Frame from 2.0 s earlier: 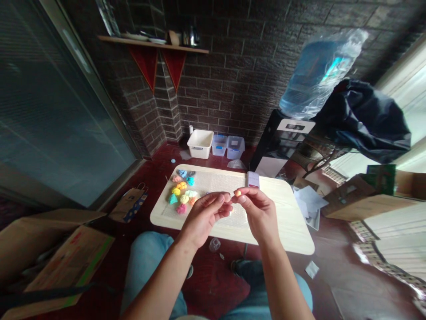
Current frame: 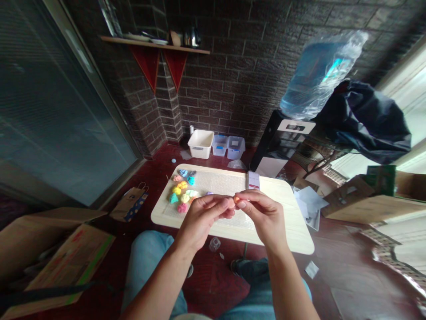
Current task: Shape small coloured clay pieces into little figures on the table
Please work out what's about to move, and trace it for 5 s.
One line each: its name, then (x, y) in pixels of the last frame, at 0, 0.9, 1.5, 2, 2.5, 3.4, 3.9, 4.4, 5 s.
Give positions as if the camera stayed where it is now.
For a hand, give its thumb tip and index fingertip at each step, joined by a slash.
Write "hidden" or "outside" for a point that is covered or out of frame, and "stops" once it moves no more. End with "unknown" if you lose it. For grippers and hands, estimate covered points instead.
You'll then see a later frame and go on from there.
small peach-orange clay ball: (236, 199) (227, 191) (220, 186) (218, 185) (218, 184) (222, 188) stops
left hand: (231, 201)/(233, 201) (223, 196)/(226, 192) (219, 194)/(221, 189) (216, 192)/(218, 187) (215, 192)/(217, 187) (222, 196)/(223, 190) stops
right hand: (238, 203)/(237, 198) (248, 187)/(244, 185) (230, 209)/(231, 205) (230, 213)/(231, 211) (230, 210)/(232, 209) (230, 194)/(229, 190) stops

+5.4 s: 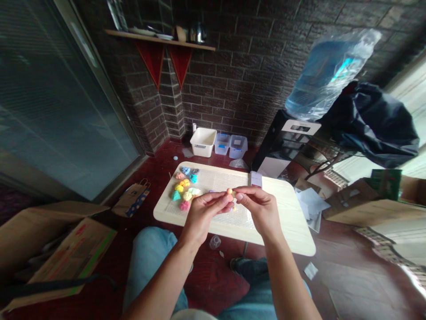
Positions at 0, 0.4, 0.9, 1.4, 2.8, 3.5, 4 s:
small peach-orange clay ball: (230, 191) (225, 190) (221, 188) (221, 187) (223, 189) stops
small pale green clay ball: (234, 193) (230, 192) (226, 189) (226, 187) (229, 188) stops
small yellow clay ball: (235, 207) (235, 207) hidden hidden (238, 192) (235, 192) (235, 194)
left hand: (230, 198)/(230, 193) (225, 197)/(225, 191) (221, 195)/(222, 189) (223, 194)/(223, 189) (227, 196)/(225, 190) stops
right hand: (236, 196)/(235, 192) (240, 190)/(240, 188) (231, 208)/(232, 204) unknown

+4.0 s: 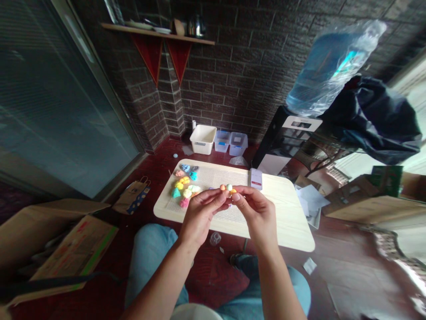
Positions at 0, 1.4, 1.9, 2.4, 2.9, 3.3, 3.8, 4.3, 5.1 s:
small pale green clay ball: (229, 188) (225, 186) (221, 188) (220, 186) (220, 185) (221, 185) (222, 186) (225, 188) (219, 185)
small yellow clay ball: (234, 191) (230, 189) (226, 190) (225, 189) (226, 186) (226, 185) (228, 186) (231, 188) (225, 186)
left hand: (227, 195)/(228, 190) (223, 194)/(222, 190) (221, 196)/(220, 191) (220, 195)/(217, 191) (223, 194)/(221, 188) (225, 194)/(222, 187) (225, 195)/(223, 190) (229, 197)/(227, 191) (222, 194)/(221, 185)
right hand: (234, 195)/(233, 191) (245, 188)/(243, 186) (229, 204)/(231, 201) (229, 201)/(231, 199) (238, 189)/(234, 187) (234, 193)/(231, 190) (233, 194)/(229, 190) (236, 195)/(234, 188) (240, 186)/(236, 184)

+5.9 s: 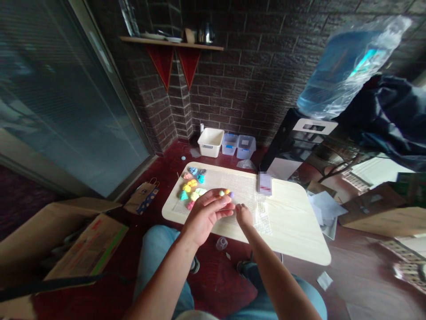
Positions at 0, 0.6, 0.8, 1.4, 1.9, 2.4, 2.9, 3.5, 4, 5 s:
small pale green clay ball: (222, 193) (223, 196) (222, 197) (226, 199) (227, 200) (227, 200) (227, 199) (232, 205) (233, 206) hidden
small yellow clay ball: (227, 191) (227, 193) (227, 193) (230, 196) (231, 197) (231, 196) (232, 197) (237, 205) stops
small purple clay ball: (232, 195) (232, 194) (232, 193) (236, 197) (238, 198) (237, 198) (238, 198) (242, 208) (241, 208) hidden
small pink clay ball: hidden (244, 195) (241, 199) (240, 202) (240, 203) (240, 203) (241, 204) hidden hidden hidden
left hand: (227, 199)/(227, 192) (231, 202)/(229, 195) (231, 202)/(230, 196) (234, 205)/(233, 197) (235, 205)/(235, 198) (235, 205)/(235, 198) (235, 205)/(237, 199) (240, 209)/(232, 198) (237, 212)/(233, 199) (227, 233)/(227, 219)

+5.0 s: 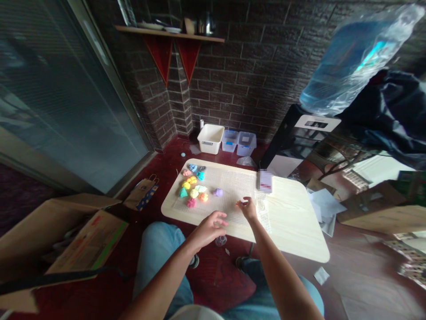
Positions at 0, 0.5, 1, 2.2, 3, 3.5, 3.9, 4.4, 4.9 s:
large yellow clay lump: (186, 185) (186, 185) (186, 185) (186, 185) (186, 185) (187, 183) (187, 180) (213, 190) (222, 206)
left hand: (227, 232)/(227, 217) (226, 231)/(226, 218) (226, 231)/(226, 218) (201, 193)/(195, 188) (194, 187)/(188, 185) unknown

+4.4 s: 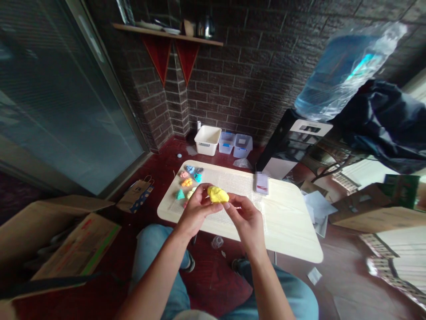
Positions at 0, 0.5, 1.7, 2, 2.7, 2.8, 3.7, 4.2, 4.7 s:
large yellow clay lump: (218, 195) (227, 210) (228, 219) (229, 218) (237, 228) (237, 229) (241, 233) (236, 233) (237, 233)
left hand: (222, 204)/(213, 189) (234, 217)/(220, 200) (232, 220)/(217, 203) (231, 218)/(221, 202) (233, 222)/(228, 204) (233, 222)/(228, 204) (237, 220)/(233, 206) (238, 216)/(230, 207) (236, 219)/(229, 206)
right hand: (227, 204)/(227, 199) (236, 212)/(235, 213) (239, 218)/(238, 214) (238, 221)/(240, 210) (242, 218)/(242, 216) (242, 218)/(242, 219) (247, 220)/(244, 222) (243, 224)/(239, 223) (243, 225)/(240, 219)

